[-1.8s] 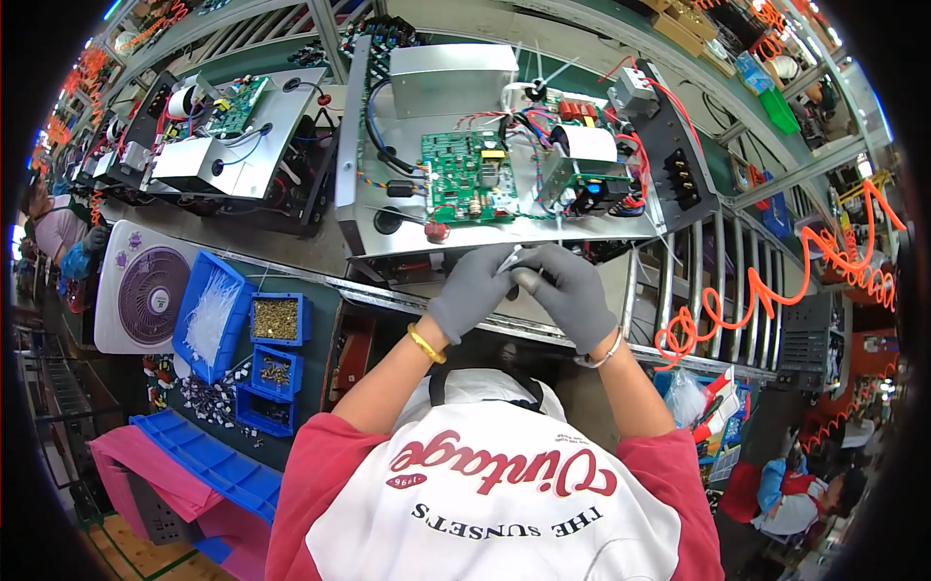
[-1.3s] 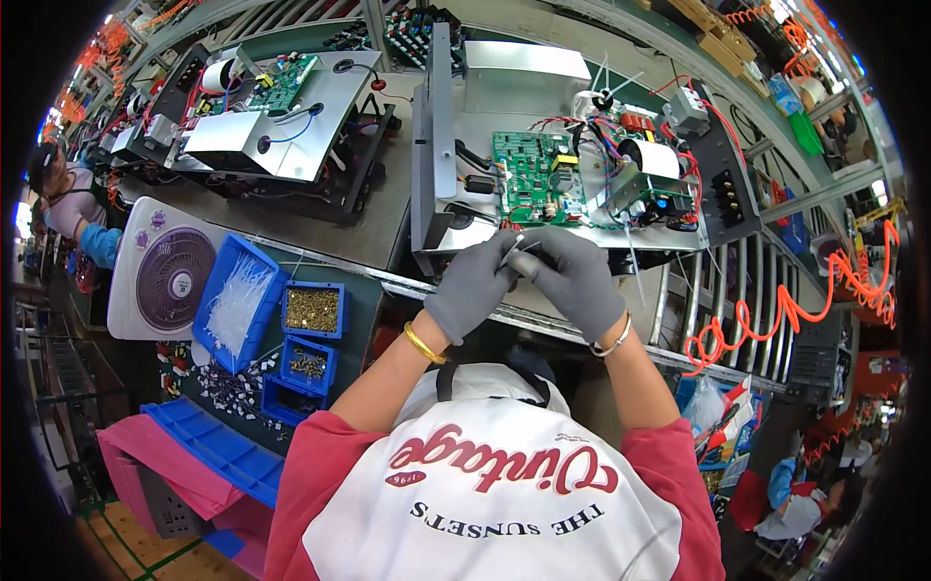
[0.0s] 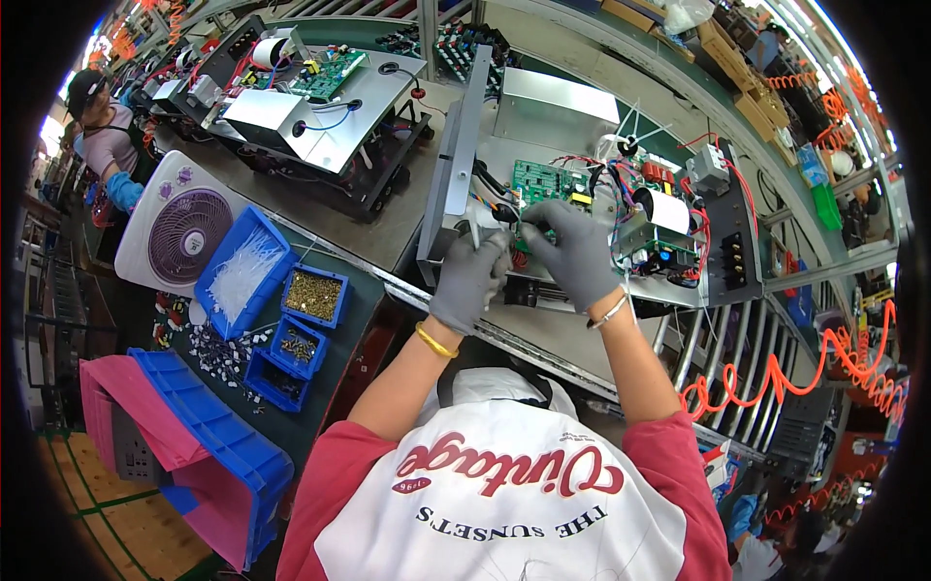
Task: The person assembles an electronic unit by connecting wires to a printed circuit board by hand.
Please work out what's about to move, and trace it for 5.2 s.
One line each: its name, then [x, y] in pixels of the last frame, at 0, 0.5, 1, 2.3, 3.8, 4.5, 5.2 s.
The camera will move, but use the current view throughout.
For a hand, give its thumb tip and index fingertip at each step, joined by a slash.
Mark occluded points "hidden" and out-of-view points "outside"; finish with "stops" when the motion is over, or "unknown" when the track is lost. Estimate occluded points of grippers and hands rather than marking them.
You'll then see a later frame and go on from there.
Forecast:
bunch of white cable ties: [474, 232] [471, 230] [485, 228] hidden [495, 186] [508, 191] [496, 186]
left hand: [502, 239]/[510, 249] [499, 224]/[509, 229] [509, 228]/[510, 248] [478, 191]/[490, 222] [479, 176]/[496, 207] [505, 201]/[500, 193] [503, 177]/[497, 177]
right hand: [527, 230]/[531, 221] [525, 245]/[534, 232] [529, 241]/[530, 233] [511, 223]/[502, 229] [486, 152]/[493, 159] [495, 184]/[489, 172] [506, 177]/[499, 164]

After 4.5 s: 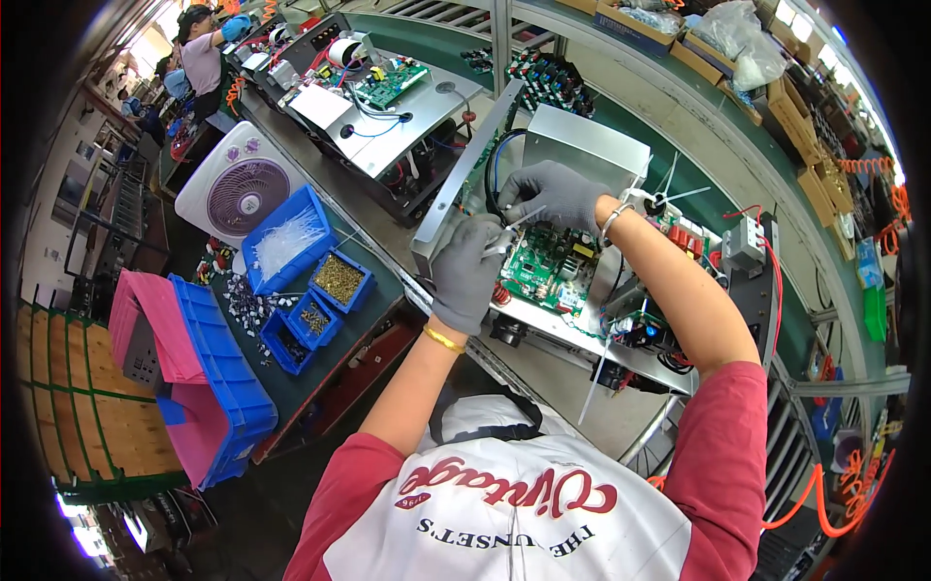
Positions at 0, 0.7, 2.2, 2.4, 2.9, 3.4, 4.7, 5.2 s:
open metal electronic chassis with gray front panel: [589, 254] [589, 254] [589, 254] [589, 254] [589, 254] [589, 254] [626, 255] [610, 239]
left hand: [505, 238]/[500, 229] [509, 215]/[508, 214] [514, 247]/[496, 213] [513, 242]/[498, 209] [518, 235]/[510, 206] [521, 242]/[520, 218] [416, 192]/[446, 179] [435, 208]/[454, 198]
right hand: [507, 219]/[506, 207] [517, 215]/[516, 201] [516, 212]/[513, 206] [525, 202]/[522, 196] [522, 198]/[525, 200] [506, 207]/[506, 210] [751, 362]/[777, 358] [694, 477]/[699, 494]

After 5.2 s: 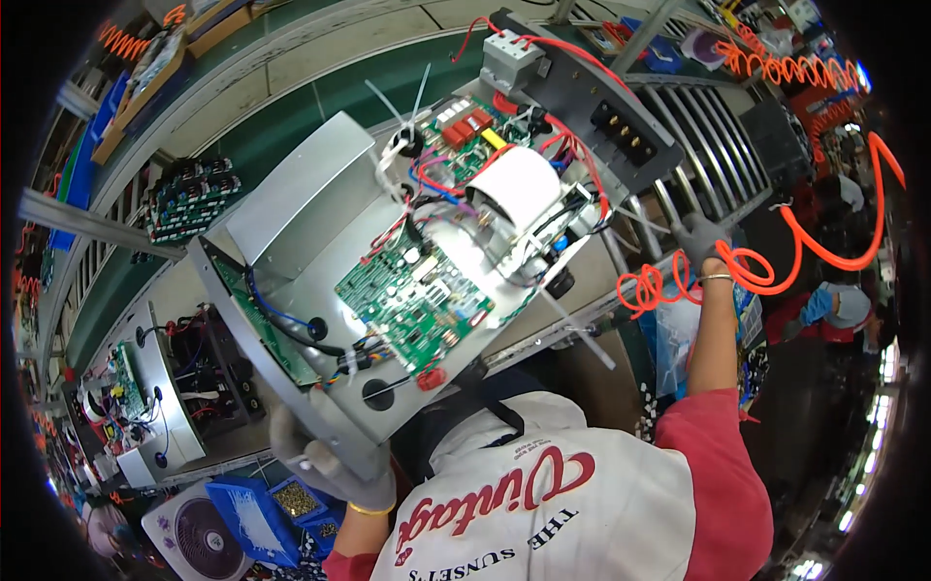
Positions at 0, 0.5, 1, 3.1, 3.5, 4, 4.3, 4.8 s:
open metal electronic chassis with gray front panel: [436, 240] [392, 269] [618, 191] [612, 217] stops
open metal electronic chassis without front panel: [175, 392] [175, 392] [175, 392] [208, 353] [220, 346] [236, 341] stops
bunch of white cable ties: hidden [395, 402] [602, 317] [202, 405] [235, 405] [198, 254] [199, 264] [160, 343]
black-sleeved red and black wire with connector: [166, 330] [166, 330] [166, 330] [166, 330] [302, 236] [176, 295] [168, 299] [180, 304]
left hand: [310, 446]/[296, 404] [412, 393]/[405, 372] [598, 318]/[616, 295] [201, 403]/[190, 388] [240, 405]/[229, 383] [204, 261]/[221, 257] [200, 270]/[207, 265] [162, 343]/[167, 323]
right hand: [675, 226]/[689, 225] [570, 403]/[582, 397] [565, 378]/[579, 376] [307, 321]/[316, 327] [372, 156]/[358, 164] [206, 252]/[207, 250] [223, 257]/[222, 251] [239, 251]/[240, 246]

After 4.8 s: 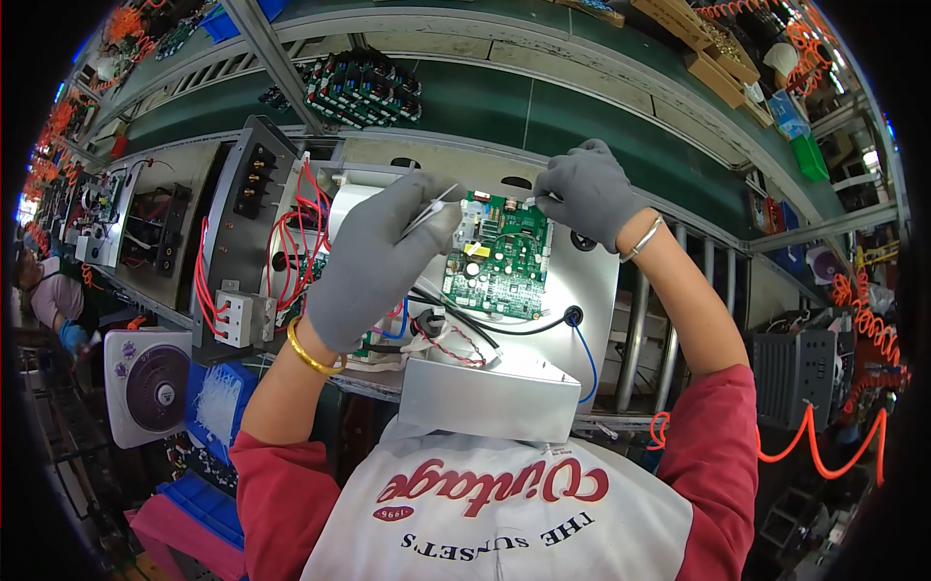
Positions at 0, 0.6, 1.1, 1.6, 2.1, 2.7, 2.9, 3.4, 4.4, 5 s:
bunch of white cable ties: [431, 211] [450, 176] [441, 179] [531, 198] [589, 214] [552, 233] [571, 244] [612, 239] [625, 188] [562, 182]
black-sleeved red and black wire with connector: [541, 200] [592, 215] [602, 220] [615, 228] [562, 196] [578, 187] [600, 201] [588, 206] [583, 200] [556, 198]
left hand: [456, 216]/[461, 197] [479, 192]/[493, 187] [478, 188]/[497, 170] [578, 209]/[565, 215] [531, 187]/[517, 180] [560, 177]/[536, 178] [588, 186]/[580, 188] [569, 217]/[571, 188] [572, 214]/[576, 182] [551, 208]/[534, 188]
right hand: [551, 200]/[551, 197] [530, 204]/[527, 197] [525, 225]/[530, 199] [578, 193]/[574, 184] [617, 193]/[607, 193] [578, 207]/[574, 197] [589, 221]/[584, 214] [633, 222]/[626, 209] [626, 199]/[641, 165] [569, 200]/[569, 189]

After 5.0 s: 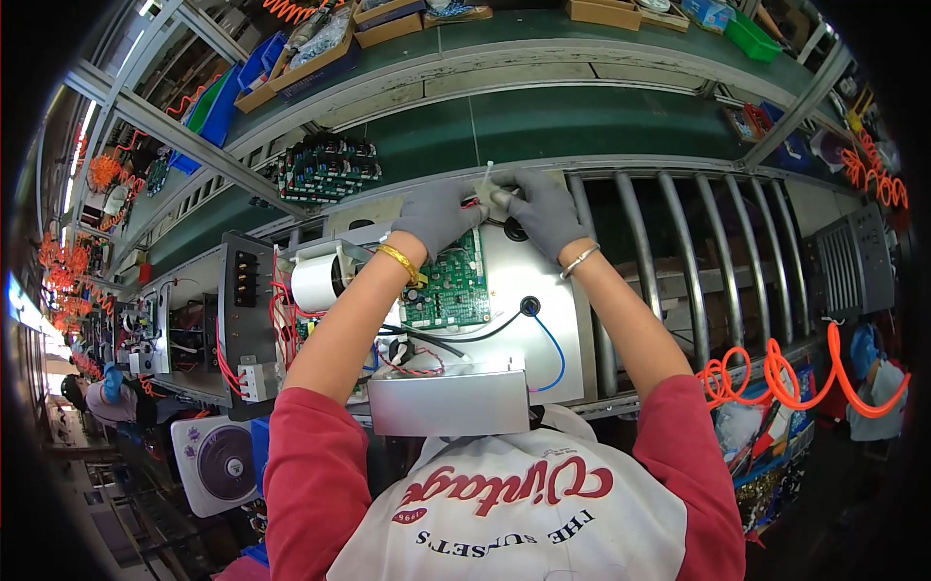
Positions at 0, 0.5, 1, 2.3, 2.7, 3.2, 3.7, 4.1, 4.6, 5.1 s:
bunch of white cable ties: [486, 186] [467, 179] [483, 184] hidden [497, 203] hidden hidden hidden hidden hidden
thin black cable with white connector: [477, 337] [477, 337] [477, 337] [477, 337] [477, 337] [477, 337] [477, 337] [477, 337] [504, 323] [482, 256]
thick black cable with white connector: [438, 343] [438, 343] [438, 343] [438, 343] [438, 343] [438, 343] [438, 343] [435, 342] [347, 263] [344, 252]
left hand: [484, 214]/[469, 202] [475, 206]/[456, 203] [481, 208]/[471, 202] [482, 212]/[483, 207] [483, 209]/[476, 209] [484, 210]/[481, 203] [376, 333]/[380, 319] [382, 337]/[383, 326] [375, 260]/[383, 259] [368, 256]/[382, 255]
right hand: [495, 200]/[495, 190] [488, 257]/[491, 229] [492, 233]/[498, 226] [501, 207]/[500, 203] [510, 184]/[507, 185] [514, 203]/[509, 206] [524, 254]/[521, 244] [532, 278]/[528, 271] [516, 325]/[511, 304] [478, 209]/[471, 201]

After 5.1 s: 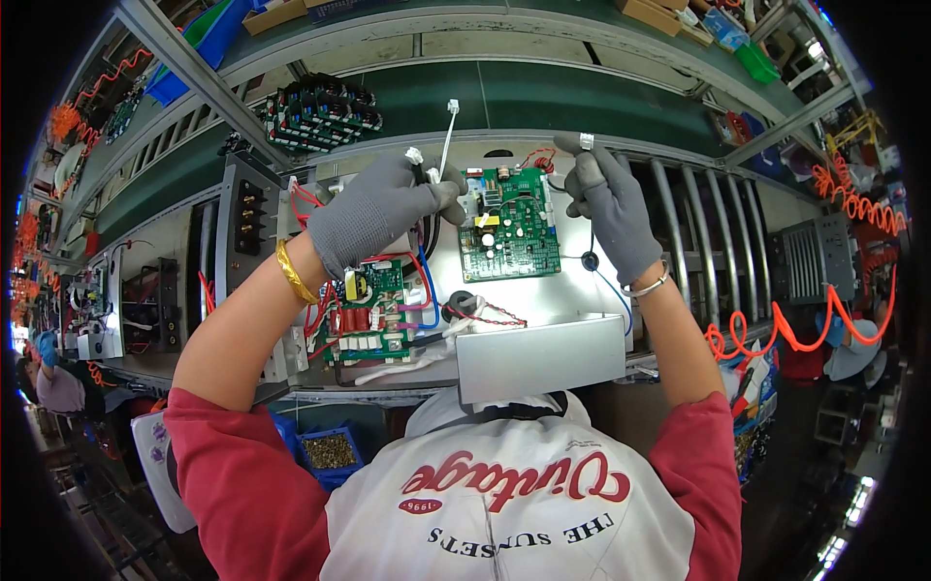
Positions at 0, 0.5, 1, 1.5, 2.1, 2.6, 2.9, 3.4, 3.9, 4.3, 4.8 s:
thin black cable with white connector: [589, 203] [590, 211] [566, 179] [567, 180] [567, 180] [588, 196] [603, 209] stops
thick black cable with white connector: [422, 182] [417, 185] [424, 182] [442, 176] [437, 180] [448, 190] [451, 175] [453, 186] [457, 178] stops
white cable with white connector: [447, 142] [442, 143] [448, 143] [460, 143] [465, 146] [482, 168] [510, 223] [512, 211] [516, 181] [525, 277] [518, 281]
left hand: [452, 189]/[459, 192] [450, 191]/[457, 195] [451, 194]/[456, 196] [460, 198]/[464, 196] [463, 203]/[469, 200] [472, 217]/[481, 217] [471, 199]/[474, 199] [465, 215]/[467, 207] [467, 204]/[467, 198] stops
right hand: [582, 158]/[557, 151] [583, 149]/[562, 176] [564, 198]/[573, 203] [566, 202]/[576, 203] [555, 203]/[563, 208] [510, 162]/[514, 144] [552, 246]/[547, 240] [544, 237]/[541, 240] [560, 186]/[558, 191] [523, 269]/[511, 258] [513, 267]/[488, 254]

